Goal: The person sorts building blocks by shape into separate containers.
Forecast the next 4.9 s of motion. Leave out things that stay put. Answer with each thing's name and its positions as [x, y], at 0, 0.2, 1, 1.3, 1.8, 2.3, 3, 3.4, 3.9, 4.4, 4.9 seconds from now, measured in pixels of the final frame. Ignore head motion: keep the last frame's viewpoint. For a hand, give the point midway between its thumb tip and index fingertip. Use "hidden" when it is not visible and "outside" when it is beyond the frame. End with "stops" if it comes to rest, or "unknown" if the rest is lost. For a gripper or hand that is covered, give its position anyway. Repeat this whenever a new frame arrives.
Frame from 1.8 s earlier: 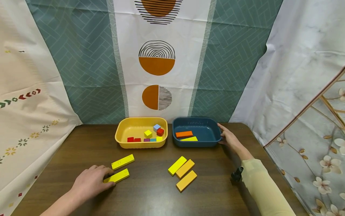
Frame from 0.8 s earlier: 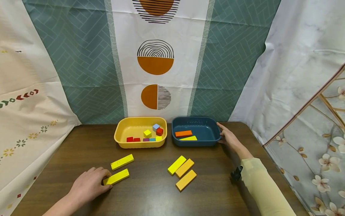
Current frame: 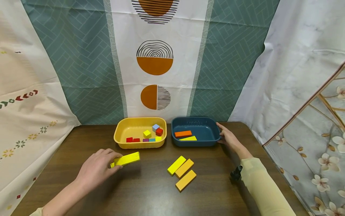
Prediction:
yellow rectangular block: [127, 159] [131, 154] [153, 137] [164, 132] [175, 126] [182, 123] [188, 126] [189, 128] [185, 136] stops
left hand: [119, 163] [123, 158] [145, 141] [157, 136] [168, 128] [175, 125] [182, 128] [182, 129] [183, 126] [182, 126] [180, 125]

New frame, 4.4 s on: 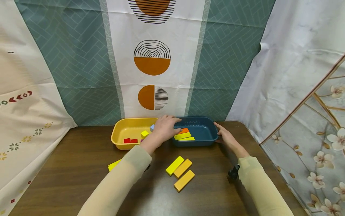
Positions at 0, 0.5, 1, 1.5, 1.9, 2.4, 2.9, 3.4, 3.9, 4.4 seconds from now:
left hand: [180, 126] [178, 126] [169, 127] [156, 130] [144, 134] [130, 143] [120, 152] [115, 160] [113, 167] [111, 170]

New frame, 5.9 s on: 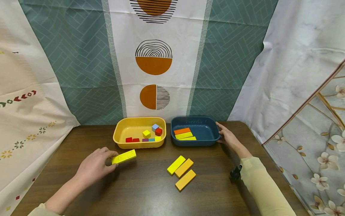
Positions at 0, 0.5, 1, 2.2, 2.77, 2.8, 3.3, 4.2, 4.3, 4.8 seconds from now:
yellow rectangular block: [124, 157] [135, 148] [154, 136] [181, 125] [185, 126] [185, 126] [188, 129] [184, 137] stops
left hand: [115, 162] [125, 152] [144, 141] [173, 129] [178, 129] [178, 129] [181, 131] stops

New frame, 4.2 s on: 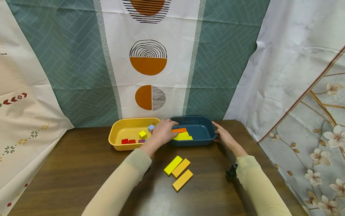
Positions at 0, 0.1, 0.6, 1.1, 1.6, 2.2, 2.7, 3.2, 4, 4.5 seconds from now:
left hand: [176, 130] [176, 130] [177, 130] [177, 132] [179, 140] [176, 153] [170, 166] [169, 171] stops

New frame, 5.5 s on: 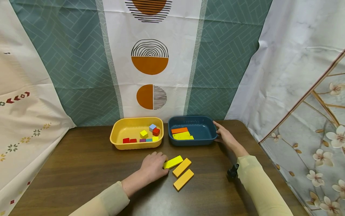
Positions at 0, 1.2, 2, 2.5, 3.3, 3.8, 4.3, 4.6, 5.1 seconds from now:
yellow rectangular block: [173, 163] [181, 146] [185, 134] [186, 128] [186, 124] [188, 124] [190, 126] [191, 127] [192, 130]
left hand: [166, 167] [174, 150] [178, 136] [178, 131] [179, 127] [182, 127] [184, 129] [184, 130] [186, 131]

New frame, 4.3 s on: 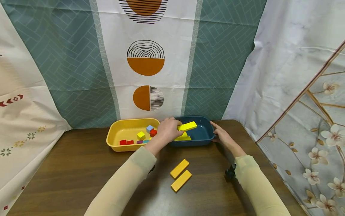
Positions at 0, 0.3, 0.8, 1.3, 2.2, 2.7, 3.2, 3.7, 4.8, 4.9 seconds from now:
yellow rectangular block: [187, 127] [188, 128] [189, 130] [199, 136] stops
left hand: [181, 129] [182, 130] [183, 132] [181, 129] [183, 130] [183, 135] [180, 149] [176, 165] [175, 172] [175, 172]

